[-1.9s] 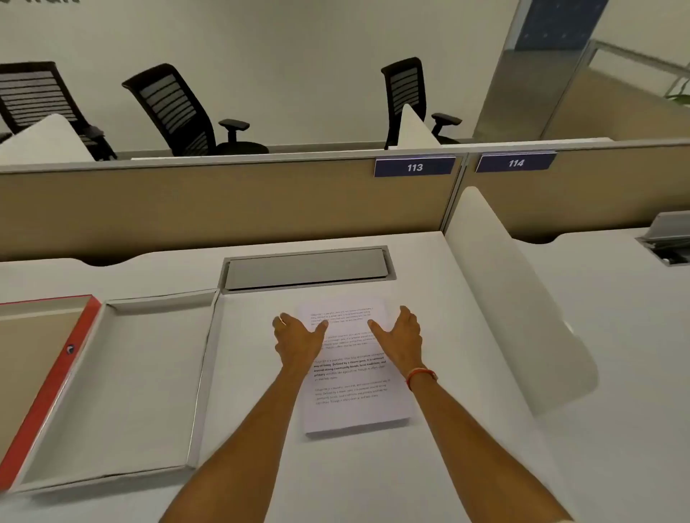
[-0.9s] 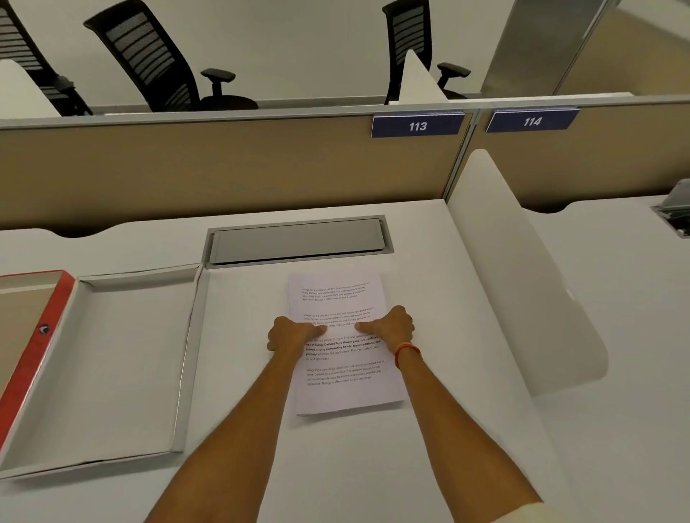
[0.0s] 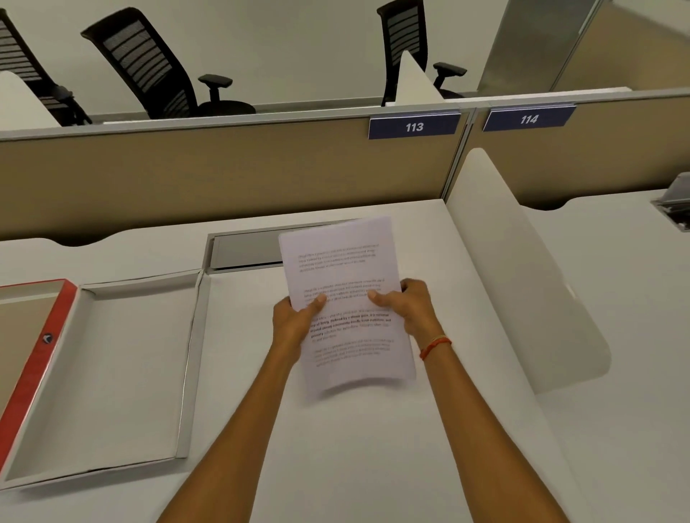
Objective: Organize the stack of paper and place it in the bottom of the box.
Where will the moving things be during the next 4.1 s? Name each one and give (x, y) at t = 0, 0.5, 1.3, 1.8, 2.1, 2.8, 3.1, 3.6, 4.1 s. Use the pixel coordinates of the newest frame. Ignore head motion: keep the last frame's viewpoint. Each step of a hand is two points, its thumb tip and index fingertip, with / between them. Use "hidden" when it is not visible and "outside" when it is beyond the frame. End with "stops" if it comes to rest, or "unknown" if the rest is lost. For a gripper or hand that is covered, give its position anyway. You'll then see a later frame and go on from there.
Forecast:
stack of printed paper: (348, 305) (358, 289) (351, 292) (348, 286) (337, 277) (286, 290) (234, 301) (117, 329) (71, 352)
left hand: (326, 295)/(316, 294) (327, 286)/(313, 267) (318, 292)/(307, 273) (314, 284)/(302, 269) (299, 262)/(288, 253) (241, 257)/(242, 253) (192, 267)/(196, 263) (74, 296)/(91, 291) (42, 319)/(56, 306)
right hand: (369, 295)/(383, 294) (377, 293)/(391, 271) (383, 282)/(393, 262) (379, 273)/(390, 257) (371, 252)/(382, 244) (321, 250)/(324, 244) (275, 260)/(281, 256) (163, 288)/(186, 284) (120, 312)/(148, 307)

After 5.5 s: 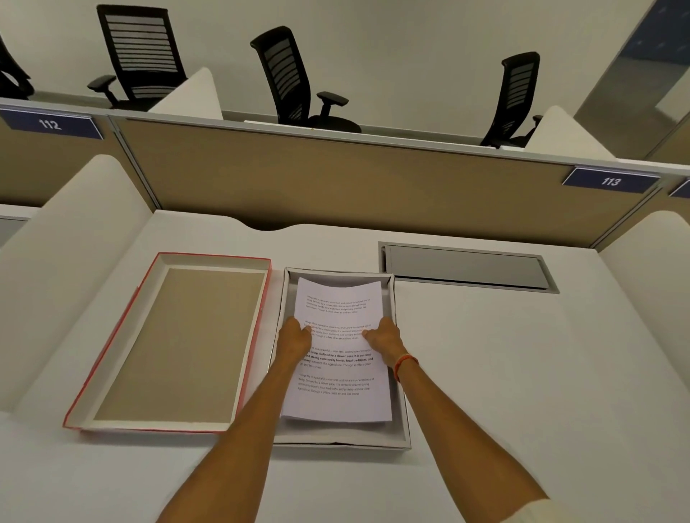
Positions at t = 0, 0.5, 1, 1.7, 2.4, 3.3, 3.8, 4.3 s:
left hand: (307, 328)/(304, 326) (307, 328)/(311, 331) (309, 326)/(309, 330) (305, 330)/(310, 333) (331, 370)/(336, 375) (327, 374)/(337, 381) (326, 370)/(339, 378) (270, 333)/(264, 332)
right hand: (367, 331)/(370, 330) (374, 337)/(380, 332) (381, 344)/(385, 336) (381, 341)/(385, 333) (346, 283)/(347, 277) (347, 288)/(342, 287) (349, 291)/(342, 289) (317, 283)/(313, 272)

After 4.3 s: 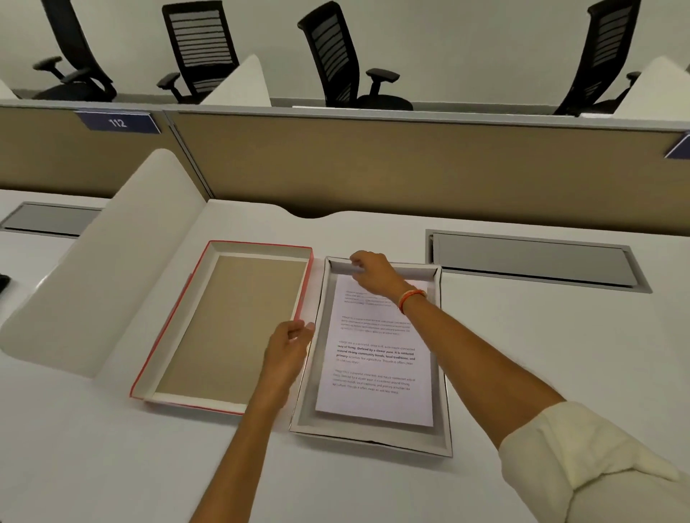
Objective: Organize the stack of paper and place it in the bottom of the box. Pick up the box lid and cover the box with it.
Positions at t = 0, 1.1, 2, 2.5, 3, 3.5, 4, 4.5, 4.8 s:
red-edged box lid: (232, 324) (240, 326) (247, 309) (276, 301) (299, 301) (318, 311) (337, 313) (367, 332) (371, 339)
left hand: (305, 325)/(300, 323) (150, 352)/(148, 350) (179, 316)/(164, 297) (252, 310)/(201, 287) (245, 291)/(257, 303) (281, 309)/(290, 329) (279, 307)/(289, 314) (308, 307)/(302, 306) (314, 313)/(309, 314)
right hand: (357, 274)/(353, 263) (279, 359)/(296, 333) (228, 242)/(244, 267) (237, 247)/(256, 232) (286, 247)/(301, 238) (336, 266)/(342, 257) (396, 272)/(388, 276) (433, 306)/(441, 320) (438, 316)/(448, 333)

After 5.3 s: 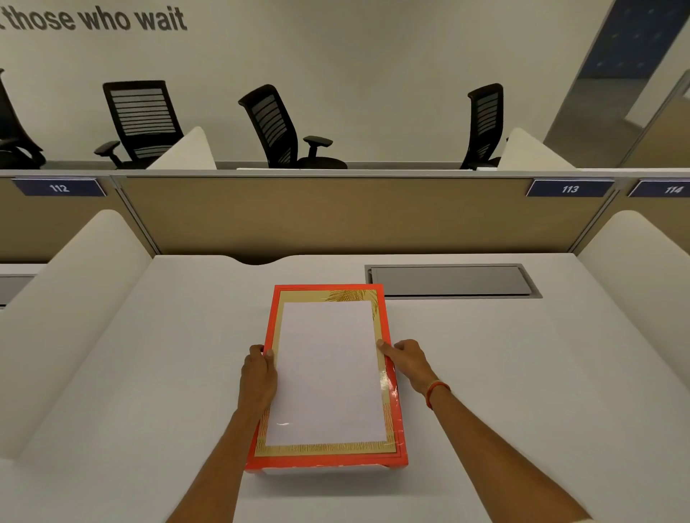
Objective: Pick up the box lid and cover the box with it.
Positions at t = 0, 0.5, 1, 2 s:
left hand: (270, 351)/(266, 353) (270, 353)/(266, 356) (298, 355)/(281, 329) (313, 356)/(290, 328)
right hand: (380, 341)/(388, 356) (378, 342)/(383, 356) (359, 354)/(377, 324) (358, 356)/(383, 323)

